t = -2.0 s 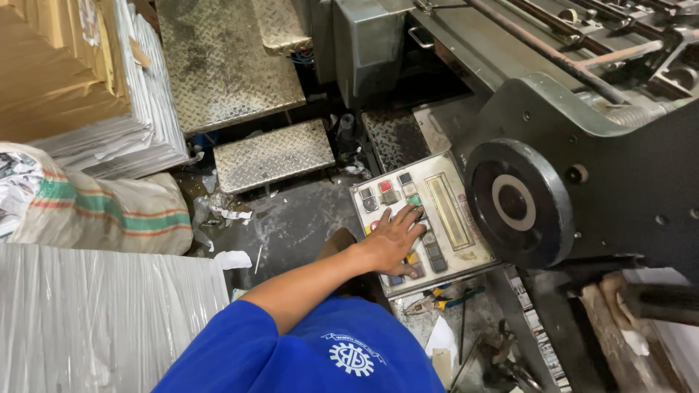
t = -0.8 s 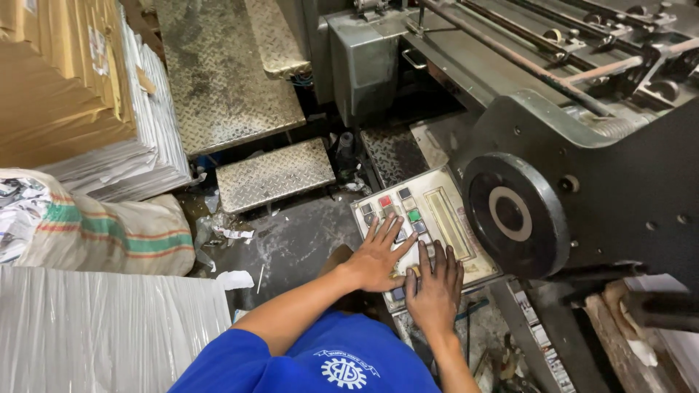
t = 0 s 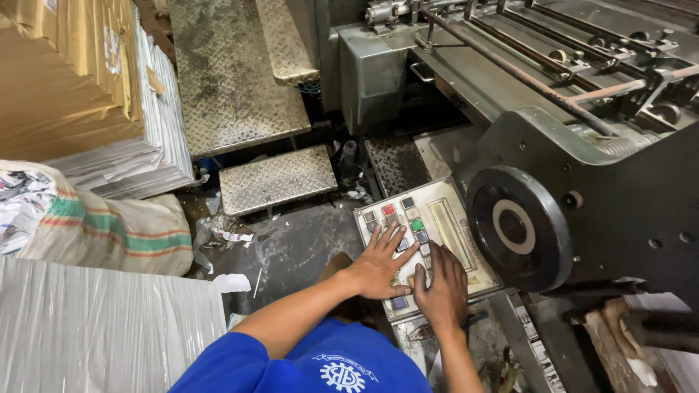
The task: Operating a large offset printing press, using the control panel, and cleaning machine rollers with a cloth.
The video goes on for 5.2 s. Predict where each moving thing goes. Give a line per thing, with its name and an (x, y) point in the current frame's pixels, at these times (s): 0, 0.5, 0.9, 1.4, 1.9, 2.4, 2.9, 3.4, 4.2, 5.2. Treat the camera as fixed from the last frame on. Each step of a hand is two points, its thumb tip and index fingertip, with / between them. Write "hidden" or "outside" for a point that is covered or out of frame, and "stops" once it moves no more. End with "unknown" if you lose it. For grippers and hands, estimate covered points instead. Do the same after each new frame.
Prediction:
left hand: (408, 292)/(417, 242) (409, 292)/(414, 238) (410, 291)/(414, 239) (410, 292)/(414, 240) (410, 291)/(414, 239) (410, 292)/(414, 241) (409, 291)/(414, 239) (410, 291)/(414, 240) (404, 226)/(390, 195) (395, 249)/(392, 194)

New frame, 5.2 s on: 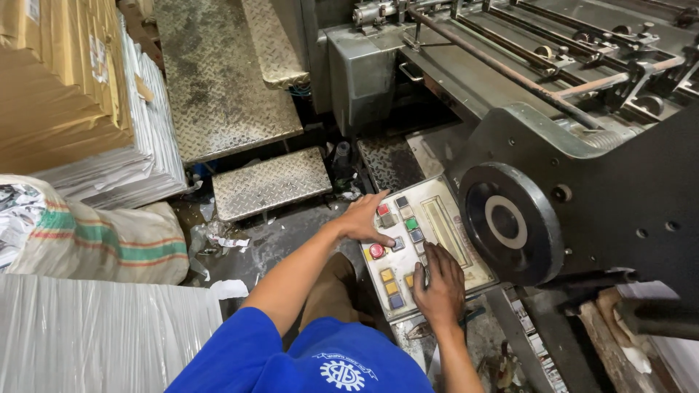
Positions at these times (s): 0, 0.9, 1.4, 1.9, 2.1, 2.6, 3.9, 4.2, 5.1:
dark green cloth: hidden hidden outside outside outside outside outside outside (507, 330)
left hand: (391, 246)/(385, 190) (388, 237)/(384, 186) (382, 223)/(376, 180) (381, 219)/(382, 176) (375, 215)/(382, 176) (382, 220)/(389, 180) (378, 221)/(382, 180) (382, 219)/(390, 179) (366, 215)/(364, 173)
right hand: (419, 265)/(427, 243) (421, 260)/(428, 238) (418, 255)/(425, 233) (527, 333)/(530, 318) (565, 383)/(569, 374) outside outside outside (470, 328)/(479, 318)

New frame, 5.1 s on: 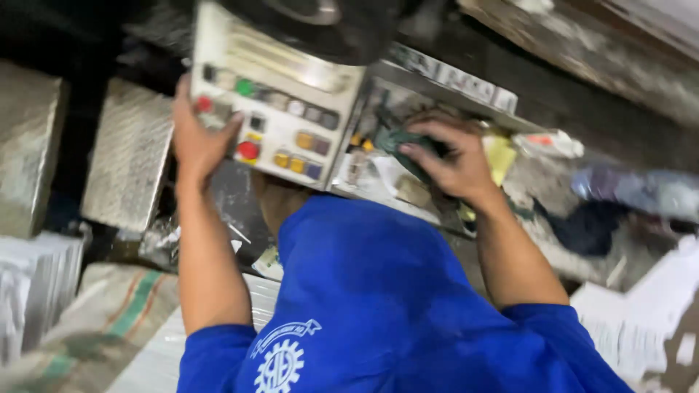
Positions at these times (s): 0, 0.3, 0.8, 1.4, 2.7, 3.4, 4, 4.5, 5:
dark green cloth: (413, 153) (367, 111) (230, 41) (227, 42) (352, 82) (389, 92) (367, 92) (364, 101) (338, 118)
right hand: (408, 151)/(410, 134) (322, 93)/(314, 72) (238, 91)/(231, 42) (243, 88)/(226, 55) (248, 83)/(241, 40) (299, 114)/(290, 78) (268, 104)/(261, 76) (282, 98)/(259, 84) (267, 132)/(251, 104)

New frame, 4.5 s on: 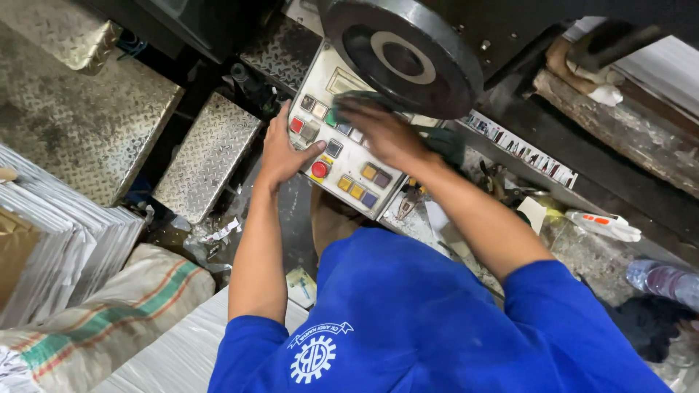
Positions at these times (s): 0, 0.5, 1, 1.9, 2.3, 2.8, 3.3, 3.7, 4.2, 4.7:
dark green cloth: (435, 140) (409, 151) (415, 147) (449, 135) (453, 143) (433, 166) (436, 170) (466, 175) (553, 229) (571, 244)
right hand: (357, 130)/(340, 116) (339, 157)/(329, 132) (373, 164)/(365, 153) (383, 152)/(390, 116) (409, 168)/(399, 137) (365, 193)/(354, 172) (386, 211)/(363, 189) (472, 205)/(478, 177) (568, 238)/(587, 215) (521, 223)/(524, 202)

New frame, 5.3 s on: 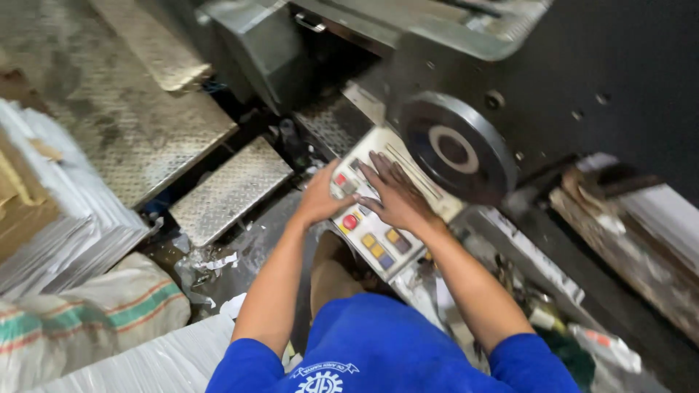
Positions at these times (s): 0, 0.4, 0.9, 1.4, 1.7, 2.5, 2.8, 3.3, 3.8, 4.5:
left hand: (355, 197)/(333, 158) (359, 196)/(340, 157) (351, 188)/(339, 163) (349, 188)/(331, 159) (349, 186)/(331, 156) (353, 183)/(335, 155) (357, 189)/(333, 155) (358, 197)/(334, 160) (357, 202)/(334, 163) (360, 206)/(342, 164)
right hand: (362, 201)/(359, 163) (359, 198)/(353, 167) (359, 199)/(350, 172) (357, 193)/(346, 166) (359, 189)/(348, 162) (362, 187)/(353, 160) (359, 190)/(351, 162) (360, 193)/(352, 171) (356, 197)/(350, 175) (358, 202)/(353, 179)

